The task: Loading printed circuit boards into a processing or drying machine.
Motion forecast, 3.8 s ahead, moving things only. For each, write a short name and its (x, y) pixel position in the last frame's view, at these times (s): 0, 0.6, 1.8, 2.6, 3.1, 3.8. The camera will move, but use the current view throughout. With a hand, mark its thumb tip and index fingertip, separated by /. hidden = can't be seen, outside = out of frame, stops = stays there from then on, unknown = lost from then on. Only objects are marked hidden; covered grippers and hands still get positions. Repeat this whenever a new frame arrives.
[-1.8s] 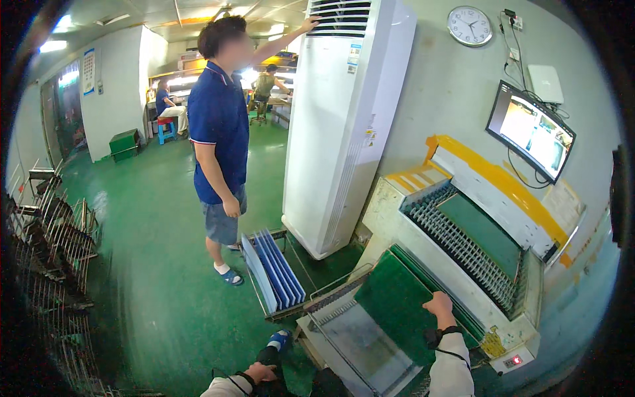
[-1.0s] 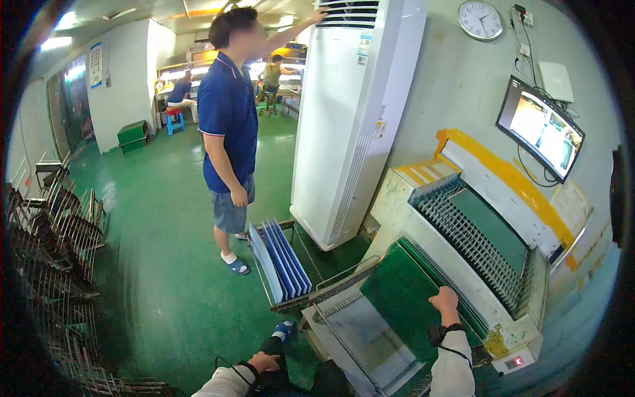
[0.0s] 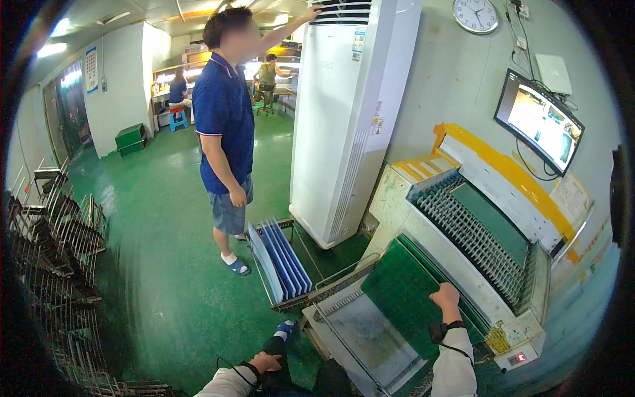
left hand: (281, 368)/(280, 357) (278, 366)/(279, 357) (279, 366)/(280, 357) (276, 367)/(281, 358) (282, 355)/(287, 345) (307, 275)/(312, 257)
right hand: (431, 297)/(441, 292) (430, 296)/(440, 290) (432, 296)/(440, 291) (427, 298)/(435, 293) (439, 295)/(451, 283) (443, 280)/(458, 267)

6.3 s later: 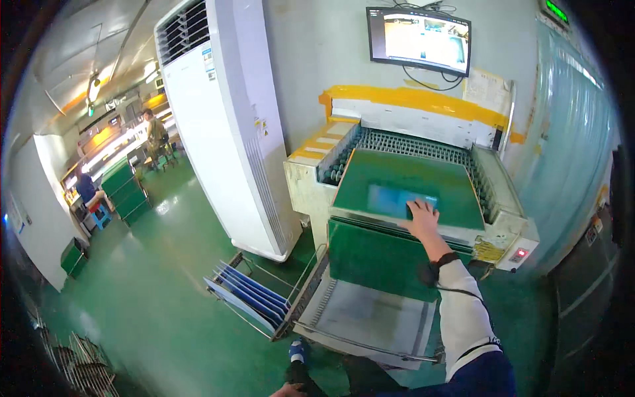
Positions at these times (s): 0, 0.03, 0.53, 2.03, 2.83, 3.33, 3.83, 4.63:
green printed circuit board: (409, 186) (411, 186) (417, 174) (420, 161) stops
left hand: (288, 385)/(296, 383) (293, 387)/(299, 384) (299, 391)/(302, 385) (311, 394)/(310, 384) (317, 390)/(314, 379) (316, 388)/(316, 377) (313, 394)/(309, 383) (321, 391)/(315, 381)
right hand: (404, 223)/(411, 203) (405, 222)/(413, 202) (406, 197)/(418, 185) (400, 266)/(403, 250) (403, 261)/(402, 240) (402, 252)/(403, 241) (406, 250)/(412, 238) (404, 248)/(408, 235)

